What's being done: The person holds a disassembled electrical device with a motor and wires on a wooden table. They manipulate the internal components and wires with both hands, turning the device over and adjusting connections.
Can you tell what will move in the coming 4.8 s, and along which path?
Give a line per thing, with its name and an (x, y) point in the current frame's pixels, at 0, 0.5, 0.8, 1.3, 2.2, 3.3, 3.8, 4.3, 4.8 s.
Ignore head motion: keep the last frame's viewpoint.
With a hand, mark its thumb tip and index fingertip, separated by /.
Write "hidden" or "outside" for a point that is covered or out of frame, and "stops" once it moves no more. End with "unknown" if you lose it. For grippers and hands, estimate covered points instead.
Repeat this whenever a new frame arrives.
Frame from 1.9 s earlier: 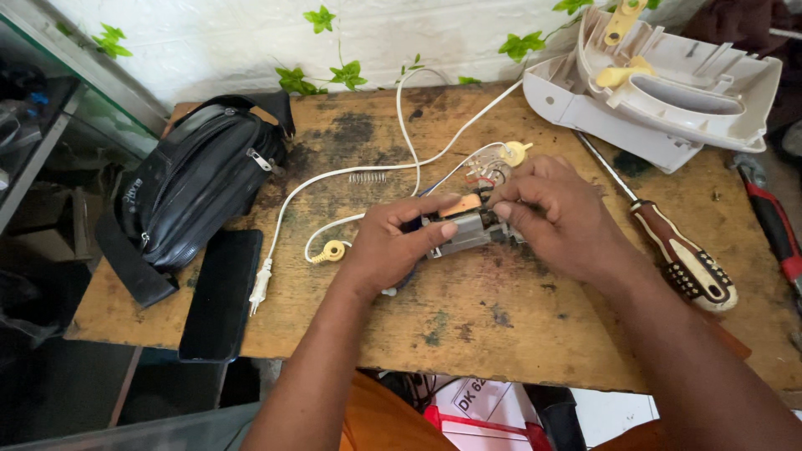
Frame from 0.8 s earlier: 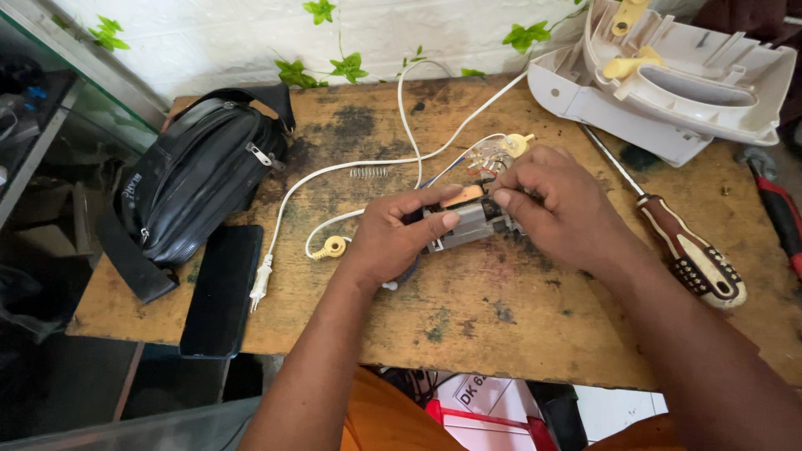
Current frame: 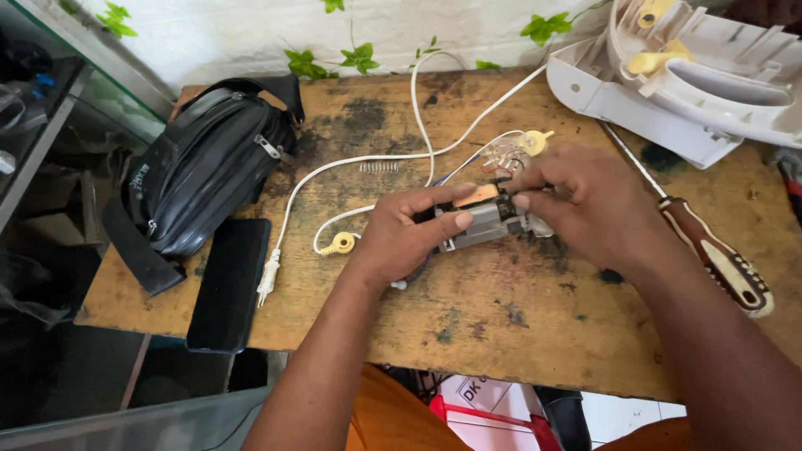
left hand: (466, 219)/(470, 189) (466, 218)/(469, 189) (468, 219)/(470, 187) (465, 215)/(469, 189) (464, 207)/(467, 184) stops
right hand: (520, 199)/(512, 191) (512, 190)/(515, 195) (515, 188)/(511, 194) (566, 187)/(546, 172) (548, 205)/(539, 185) (528, 190)/(519, 186) (516, 196)/(516, 194) (521, 198)/(516, 188) (522, 200)/(516, 195)

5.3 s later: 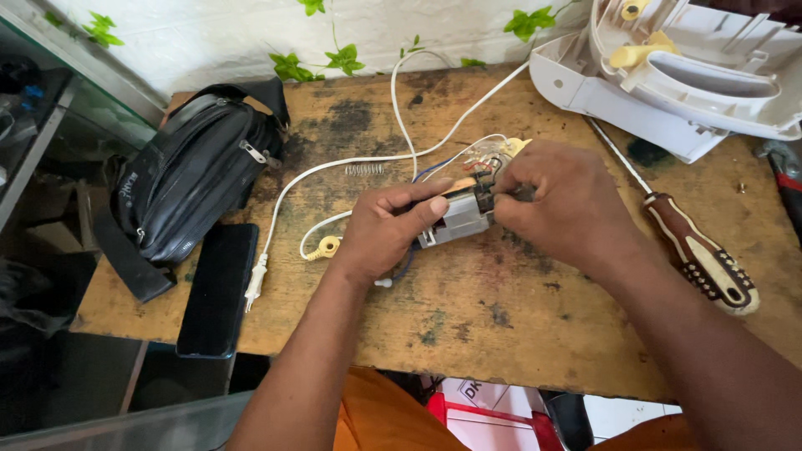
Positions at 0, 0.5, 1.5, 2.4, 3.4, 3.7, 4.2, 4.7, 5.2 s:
right hand: (507, 202)/(506, 199) (506, 201)/(501, 199) (489, 193)/(492, 189) (488, 194)/(501, 194) (503, 206)/(495, 197) (498, 200)/(510, 202) (494, 198)/(491, 193) (485, 198)/(490, 197) (487, 199)/(505, 199)

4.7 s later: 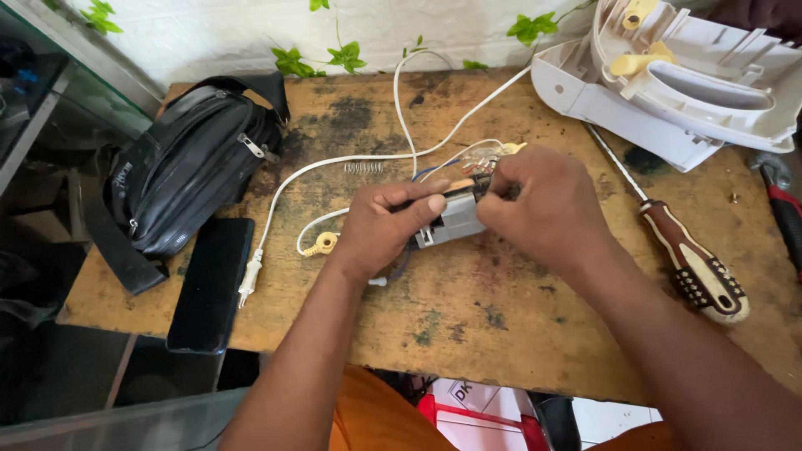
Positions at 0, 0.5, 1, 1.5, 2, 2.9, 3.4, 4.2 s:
left hand: (446, 202)/(443, 181) (449, 204)/(444, 185) (443, 206)/(440, 185) (442, 204)/(439, 183) (441, 214)/(443, 195) (441, 213)/(443, 194) (442, 220)/(446, 199) (459, 223)/(449, 191)
right hand: (484, 199)/(488, 199) (486, 200)/(503, 200) (494, 210)/(495, 196) (518, 191)/(502, 183) (526, 190)/(500, 184) (513, 213)/(503, 209) (526, 162)/(524, 158) (521, 148)/(519, 130)

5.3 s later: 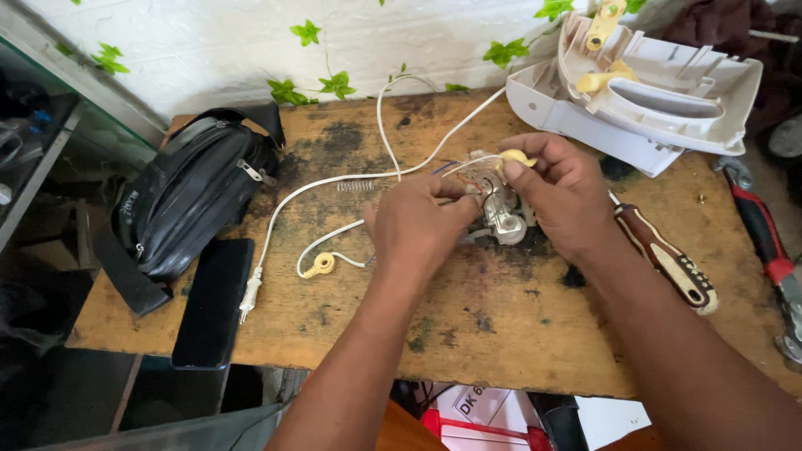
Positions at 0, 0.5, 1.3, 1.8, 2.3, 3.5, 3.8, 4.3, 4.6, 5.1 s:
left hand: (480, 202)/(472, 195) (472, 202)/(473, 190) (474, 197)/(471, 191) (468, 201)/(469, 196) (458, 209)/(457, 208) (418, 214)/(412, 186) (415, 206)/(413, 184) (429, 192)/(430, 179) (445, 186)/(441, 171) (434, 200)/(426, 182)
right hand: (506, 165)/(503, 145) (509, 164)/(506, 145) (509, 167)/(511, 146) (508, 169)/(507, 149) (511, 167)/(510, 147) (515, 164)/(512, 146) (517, 163)/(513, 144) (521, 159)/(512, 142) stops

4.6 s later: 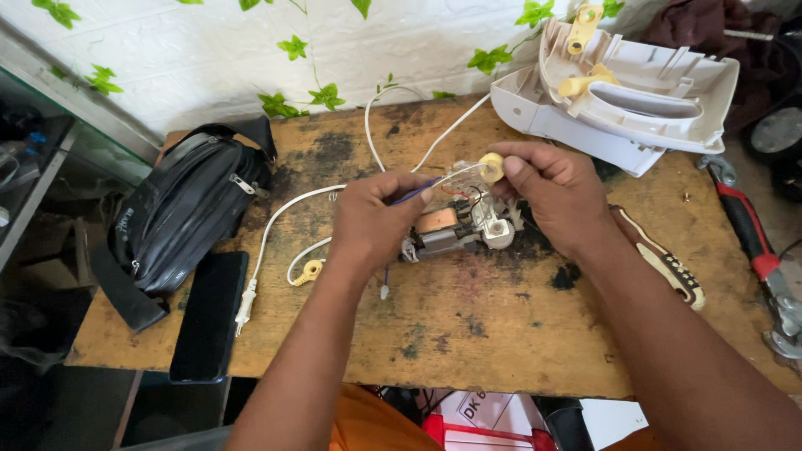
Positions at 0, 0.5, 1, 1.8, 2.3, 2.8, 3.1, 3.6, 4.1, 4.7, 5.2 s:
left hand: (431, 193)/(428, 178) (422, 207)/(413, 189) (401, 224)/(397, 213) (402, 222)/(404, 215) (401, 256)/(392, 224) (409, 265)/(398, 223) (407, 260)/(396, 220) (389, 254)/(389, 214) (367, 243)/(367, 192) (391, 236)/(393, 200) (399, 269)/(394, 206)
right hand: (511, 163)/(500, 149) (510, 163)/(499, 148) (503, 165)/(497, 148) (502, 164)/(494, 148) (503, 163)/(494, 148) (502, 164)/(496, 147) (501, 164)/(495, 147) (497, 172)/(495, 151) (499, 175)/(491, 157) (494, 179)/(487, 158) (492, 175)/(479, 161)

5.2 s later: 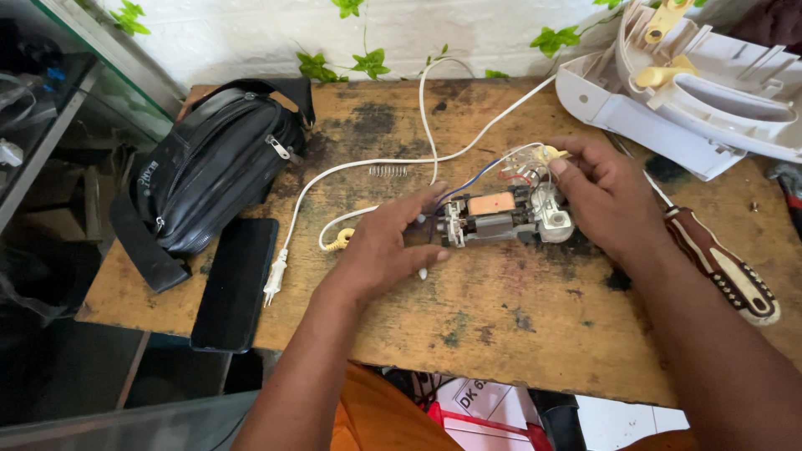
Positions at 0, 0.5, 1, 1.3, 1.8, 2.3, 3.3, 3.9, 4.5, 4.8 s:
electric motor assembly with wires and yellow switch: (497, 217) (496, 217) (499, 214) (499, 213) (491, 209) (492, 204) (490, 198) (490, 202) stops
left hand: (446, 254)/(444, 187) (453, 252)/(447, 205) (453, 243)/(451, 203) (455, 239)/(449, 210) (452, 235)/(449, 210) (452, 233)/(448, 202) (447, 223)/(441, 176) (453, 235)/(439, 179) (450, 238)/(446, 191) (451, 236)/(447, 191)
right hand: (554, 164)/(539, 148) (557, 158)/(542, 144) (591, 200)/(580, 183) (579, 206)/(578, 194) (516, 203)/(512, 184) (552, 165)/(547, 151) (526, 190)/(528, 176) (527, 193)/(527, 186) (525, 190)/(529, 189) (531, 193)/(529, 195)

